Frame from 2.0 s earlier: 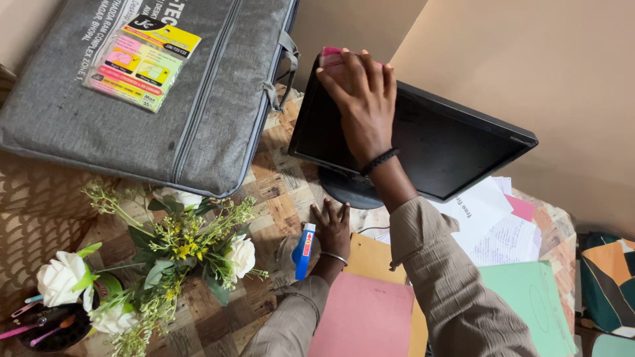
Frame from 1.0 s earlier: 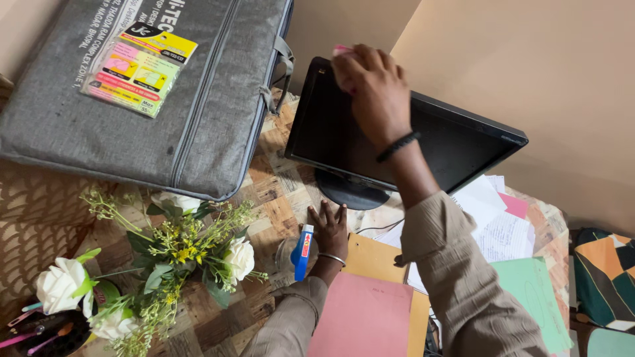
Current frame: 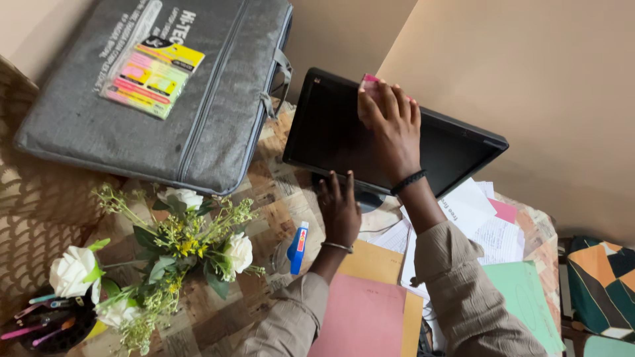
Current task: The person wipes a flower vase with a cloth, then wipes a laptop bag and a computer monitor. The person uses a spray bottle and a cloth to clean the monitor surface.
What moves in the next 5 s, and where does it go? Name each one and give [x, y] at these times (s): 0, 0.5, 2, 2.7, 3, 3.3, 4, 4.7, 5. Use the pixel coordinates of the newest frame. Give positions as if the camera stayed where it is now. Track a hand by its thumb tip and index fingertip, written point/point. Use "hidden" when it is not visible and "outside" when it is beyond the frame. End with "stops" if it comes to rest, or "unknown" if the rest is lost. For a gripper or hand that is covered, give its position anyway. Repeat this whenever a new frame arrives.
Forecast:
pink checked cloth: [371, 89] [364, 84] [324, 72] [372, 85] [401, 94] [427, 106] [430, 106] [458, 117] [468, 119]
left hand: [357, 204]/[349, 173] [328, 220]/[331, 208] [330, 227]/[333, 213] [329, 225]/[332, 211] [339, 234]/[339, 214] [360, 249]/[356, 222] [367, 261]/[363, 228] [382, 262]/[383, 228] [381, 259]/[384, 232]
right hand: [377, 120]/[364, 91] [371, 116]/[356, 83] [333, 100]/[315, 72] [381, 116]/[363, 85] [409, 125]/[395, 95] [429, 136]/[418, 104] [433, 138]/[424, 106] [457, 149]/[451, 117] [467, 151]/[461, 118]

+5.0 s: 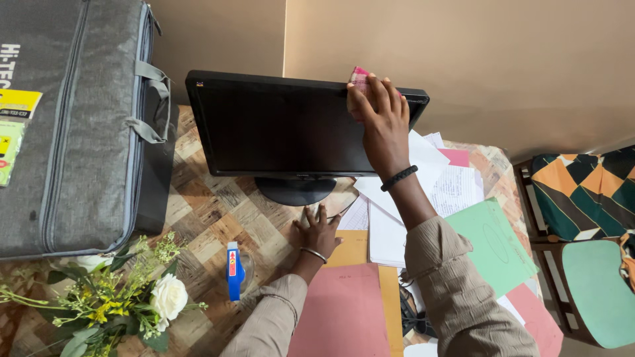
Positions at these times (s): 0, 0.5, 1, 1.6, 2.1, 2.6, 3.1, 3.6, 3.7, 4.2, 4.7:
pink checked cloth: [361, 83] [359, 80] [348, 79] [360, 81] [396, 81] [384, 84] [383, 82] [423, 86] [414, 85] [395, 85] [382, 87]
right hand: [372, 116]/[352, 84] [376, 115]/[360, 79] [362, 113]/[344, 78] [374, 115]/[355, 81] [405, 114]/[392, 79] [395, 117]/[381, 85] [395, 114]/[378, 85] [428, 113]/[423, 82] [420, 111]/[414, 83] [408, 118]/[397, 84] [385, 115]/[378, 87]

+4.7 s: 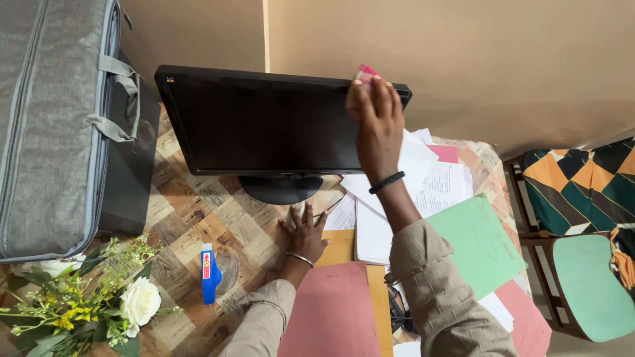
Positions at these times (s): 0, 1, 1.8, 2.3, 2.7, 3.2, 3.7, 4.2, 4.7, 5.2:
pink checked cloth: [364, 82] [355, 97] [372, 106] [374, 107] [392, 109] [379, 113] [382, 111] [389, 108] [379, 108] [366, 111]
right hand: [368, 111]/[359, 82] [344, 125]/[341, 103] [366, 127]/[361, 114] [363, 132]/[363, 110] [384, 137]/[390, 109] [373, 136]/[375, 110] [375, 135]/[377, 108] [382, 130]/[386, 104] [370, 131]/[374, 104] [361, 131]/[365, 103]

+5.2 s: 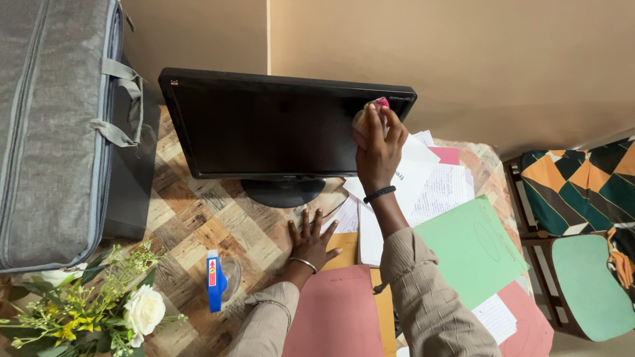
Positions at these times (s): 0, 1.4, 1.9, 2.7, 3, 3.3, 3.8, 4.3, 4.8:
pink checked cloth: [371, 114] [335, 109] [384, 115] [375, 112] [332, 108] [351, 113] [334, 114] [303, 112] [325, 112]
left hand: [342, 250]/[336, 220] [341, 250]/[336, 219] [341, 251]/[336, 220] [341, 251]/[336, 221] [341, 252]/[336, 220] [339, 251]/[334, 220] [321, 249]/[320, 225] [313, 251]/[316, 226] [313, 252]/[316, 226]
right hand: [365, 134]/[370, 106] [329, 135]/[326, 110] [375, 136]/[391, 105] [367, 128]/[381, 101] [327, 130]/[328, 103] [341, 132]/[350, 105] [332, 133]/[331, 109] [305, 141]/[296, 111] [319, 128]/[322, 102]

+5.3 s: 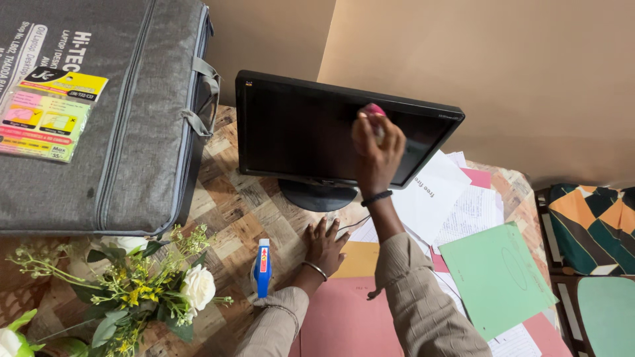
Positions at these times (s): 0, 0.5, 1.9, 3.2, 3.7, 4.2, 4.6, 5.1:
pink checked cloth: [371, 115] [347, 109] [352, 116] [339, 112] [305, 105] [301, 97] [314, 101] [351, 106]
left hand: [344, 256]/[348, 231] [345, 257]/[349, 232] [331, 244]/[335, 227] [332, 248]/[327, 222] stops
right hand: [361, 139]/[362, 116] [336, 133]/[335, 111] [346, 134]/[344, 111] [334, 131]/[330, 110] [299, 128]/[291, 111] [290, 121]/[283, 104] [310, 131]/[296, 111] [343, 129]/[335, 116]

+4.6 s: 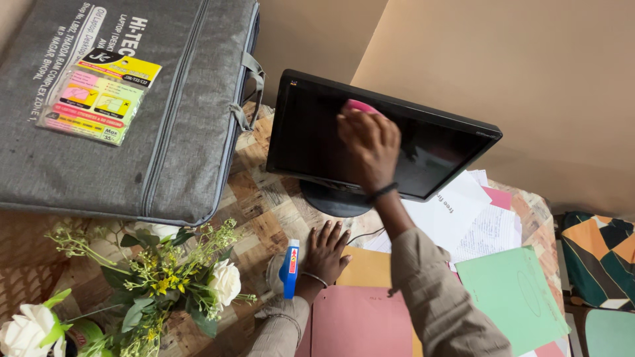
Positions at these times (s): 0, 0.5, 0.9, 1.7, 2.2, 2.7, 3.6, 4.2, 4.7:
pink checked cloth: [359, 109] [396, 117] [373, 114] [340, 102] [340, 107] [298, 101] [294, 94] [290, 95] [287, 128]
right hand: [351, 138]/[341, 117] [384, 139]/[380, 126] [361, 142]/[353, 128] [325, 129]/[319, 111] [331, 133]/[324, 116] [292, 130]/[280, 112] [292, 125]/[279, 103] [289, 128]/[275, 106] [286, 159]/[267, 139]

